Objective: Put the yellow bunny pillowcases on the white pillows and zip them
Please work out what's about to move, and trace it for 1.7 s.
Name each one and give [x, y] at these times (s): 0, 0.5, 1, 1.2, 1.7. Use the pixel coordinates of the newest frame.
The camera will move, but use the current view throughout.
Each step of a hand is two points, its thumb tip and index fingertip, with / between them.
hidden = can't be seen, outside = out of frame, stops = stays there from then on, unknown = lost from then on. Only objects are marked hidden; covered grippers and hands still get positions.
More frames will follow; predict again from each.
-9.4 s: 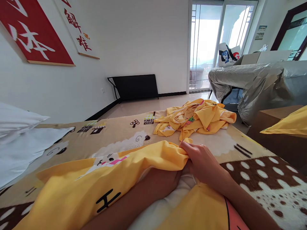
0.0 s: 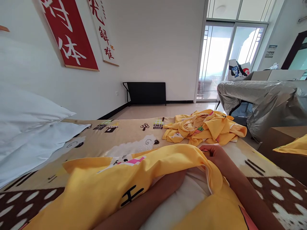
right hand: [198, 158]/[194, 158] [196, 164]/[191, 158] [196, 164]/[189, 151] [198, 153]/[195, 143] [200, 149]/[194, 144]

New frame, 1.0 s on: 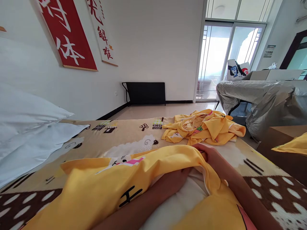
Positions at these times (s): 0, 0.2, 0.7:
left hand: [191, 164]/[191, 158] [194, 184]/[198, 163] [188, 164]/[189, 171]
right hand: [194, 164]/[188, 151] [197, 153]/[194, 143] [199, 149]/[193, 144]

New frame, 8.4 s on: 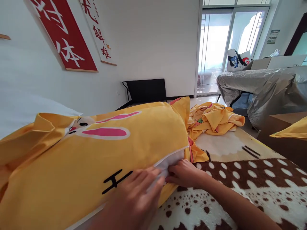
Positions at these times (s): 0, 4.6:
yellow bunny pillowcase: [103, 157] [108, 140]
white pillow: [158, 171] [113, 170]
left hand: [150, 193]/[165, 181] [182, 154]/[181, 154]
right hand: [166, 181]/[174, 178] [189, 150]/[186, 149]

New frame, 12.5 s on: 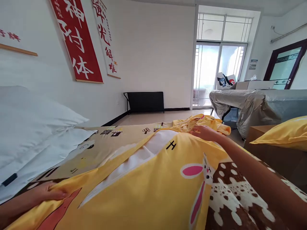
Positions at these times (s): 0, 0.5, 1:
yellow bunny pillowcase: [149, 185] [141, 188] [138, 189]
white pillow: [137, 160] [136, 148] [138, 151]
right hand: [191, 135]/[190, 136] [185, 138]/[186, 140] [203, 163]/[201, 158]

